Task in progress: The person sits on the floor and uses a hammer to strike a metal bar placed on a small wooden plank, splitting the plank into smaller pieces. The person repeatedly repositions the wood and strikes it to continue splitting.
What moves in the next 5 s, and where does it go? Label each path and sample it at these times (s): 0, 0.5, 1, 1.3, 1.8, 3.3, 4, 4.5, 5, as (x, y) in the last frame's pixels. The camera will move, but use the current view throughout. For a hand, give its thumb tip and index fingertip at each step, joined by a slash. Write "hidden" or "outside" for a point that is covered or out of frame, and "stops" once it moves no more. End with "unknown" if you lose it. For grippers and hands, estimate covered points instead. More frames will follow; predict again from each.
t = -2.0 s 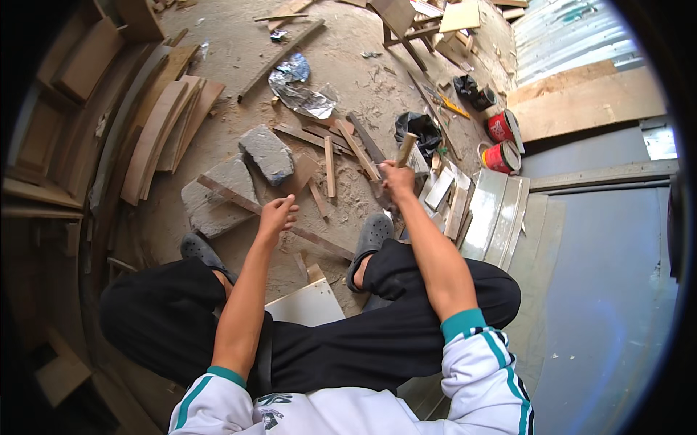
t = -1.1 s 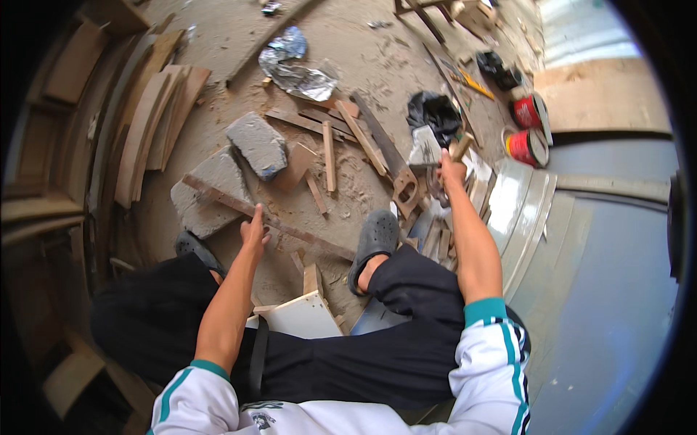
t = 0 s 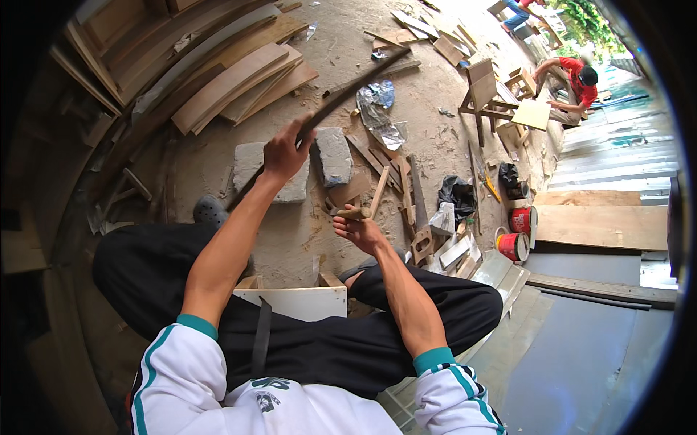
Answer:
claw hammer with wooden handle: (348, 213) (339, 248) (346, 233) (346, 224) (351, 192) (339, 190) (339, 191) (332, 188) (340, 193)
long narrow dark wooden strip: (305, 127) (255, 190) (275, 182) (275, 183) hidden hidden hidden hidden hidden
left hand: (315, 132)/(309, 114) (283, 191)/(276, 175) (299, 187)/(297, 171) (300, 187)/(298, 167) unknown
right hand: (350, 215)/(346, 207) (337, 246)/(333, 245) (340, 241)/(345, 250) (338, 232)/(343, 241) (337, 192)/(342, 201) (329, 195)/(335, 200) (332, 200)/(335, 210) (324, 196)/(327, 200) (330, 199)/(334, 206)

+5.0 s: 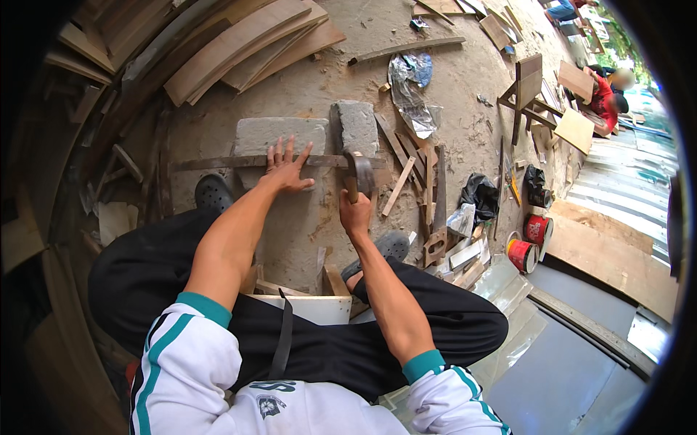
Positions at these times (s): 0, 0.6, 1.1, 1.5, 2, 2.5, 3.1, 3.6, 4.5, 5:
claw hammer with wooden handle: (355, 185) (362, 192) (426, 230) (429, 220) (393, 230) (380, 237) (341, 200) (312, 161) (306, 152) (305, 152)
long narrow dark wooden strip: hidden (280, 162) (317, 151) (371, 133) (273, 158) (305, 190) (305, 186) (297, 184) stops
right hand: (343, 191)/(346, 197) (351, 204)/(353, 212) (408, 233)/(409, 244) (410, 221)/(411, 236) (375, 239)/(378, 252) (364, 247)/(370, 257) (347, 217)/(353, 221) (319, 164)/(327, 163) (306, 156)/(309, 153) (308, 155)/(316, 153)

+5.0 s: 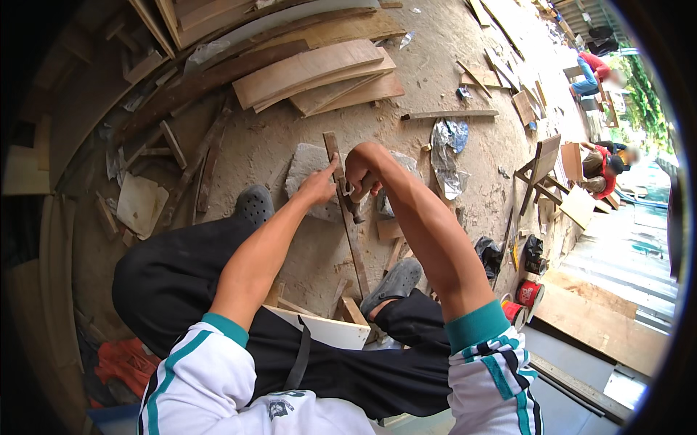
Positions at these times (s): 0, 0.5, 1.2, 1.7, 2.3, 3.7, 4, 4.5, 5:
claw hammer with wooden handle: (358, 190) (363, 182) (350, 188) (353, 189) (359, 193) (356, 201) (358, 201) (355, 202) (355, 215)
left hand: (334, 187)/(335, 154) (339, 187)/(339, 154) (328, 186)/(334, 155) (331, 171)/(325, 154) (357, 178)/(363, 186) (411, 143)/(409, 132) (386, 101)/(389, 92) (400, 115)/(406, 107) (417, 197)/(421, 173)
right hand: (361, 194)/(366, 193) (363, 186)/(372, 182) (359, 198)/(368, 196) (353, 188)/(361, 188) (363, 176)/(363, 197) (349, 198)/(350, 196) (348, 193)/(348, 196) (340, 198)/(342, 199) (345, 219)/(349, 214)

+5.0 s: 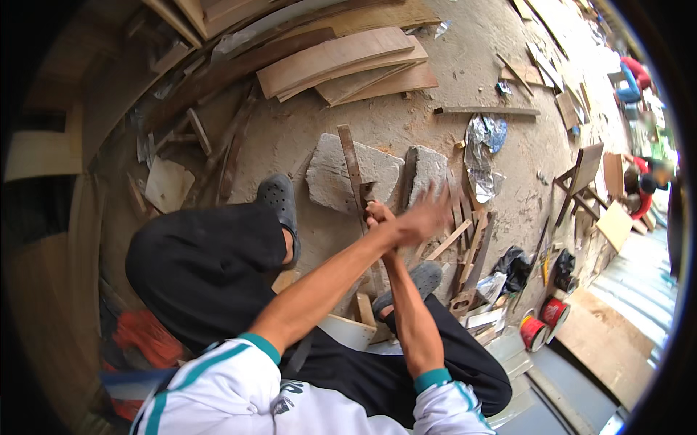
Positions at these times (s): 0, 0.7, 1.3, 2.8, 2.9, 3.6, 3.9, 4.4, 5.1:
claw hammer with wooden handle: (374, 209) (413, 244) (450, 285) (499, 262) (498, 264) (426, 261) (422, 266) (414, 270) (409, 277)
long narrow dark wooden strip: (362, 209) (362, 209) (362, 209) (355, 214) (354, 214) (357, 214) (367, 230) (371, 223) (357, 193)
left hand: (439, 195)/(446, 170) (358, 196)/(366, 213) (408, 248)/(403, 256) (366, 227)/(348, 224) (365, 227)/(346, 223) (356, 215)/(363, 208) (358, 195)/(377, 189) (359, 186)/(373, 191) (364, 190)/(360, 189)
right hand: (363, 212)/(367, 208) (434, 227)/(421, 241) (486, 272)/(465, 285) (508, 246)/(499, 250) (505, 246)/(497, 249) (416, 254)/(416, 255) (414, 263)/(417, 257) (400, 278)/(410, 260) (404, 288)/(411, 275)

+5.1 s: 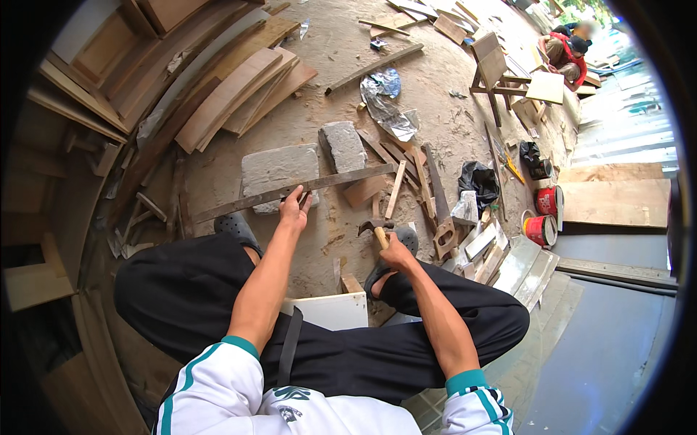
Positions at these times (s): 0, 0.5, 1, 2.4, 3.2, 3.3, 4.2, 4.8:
claw hammer with wooden handle: (382, 240) (386, 242) (384, 246) (344, 209) (359, 183) (358, 184) (352, 179) (355, 189)
long narrow dark wooden strip: (294, 189) (313, 177) (312, 177) hidden hidden hidden hidden (311, 185)
left hand: (301, 185)/(298, 188) (319, 175)/(319, 179) (306, 175)/(292, 162) unknown
right hand: (383, 252)/(385, 239) (390, 252)/(392, 238) (382, 258)/(392, 251) (336, 215)/(341, 218) (342, 191)/(347, 200) (341, 188)/(346, 195) (341, 187)/(347, 197) (342, 197)/(348, 198)

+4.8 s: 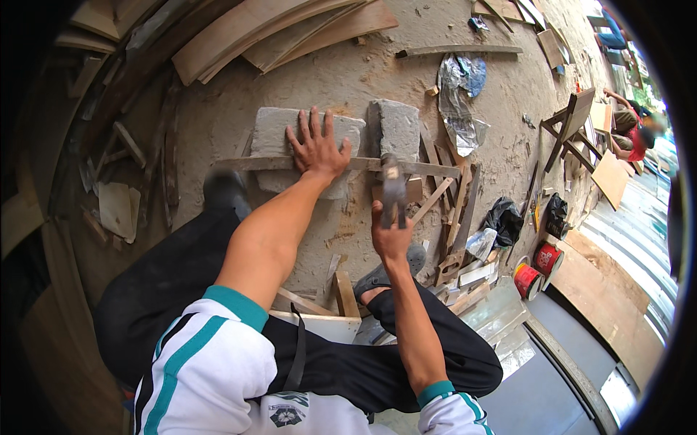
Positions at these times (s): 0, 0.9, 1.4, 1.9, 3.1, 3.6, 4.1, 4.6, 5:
claw hammer with wooden handle: (392, 204) (366, 202) (365, 212) (394, 212) (359, 186) (393, 186) (397, 188) (376, 191) (391, 202)
right hand: (374, 209)/(380, 211) (364, 214)/(371, 211) (359, 222)/(366, 220) (380, 214)/(381, 225) (356, 202)/(364, 202) (371, 186)/(374, 193) (375, 185)/(378, 191) (362, 190)/(365, 201) (373, 201)/(375, 205)

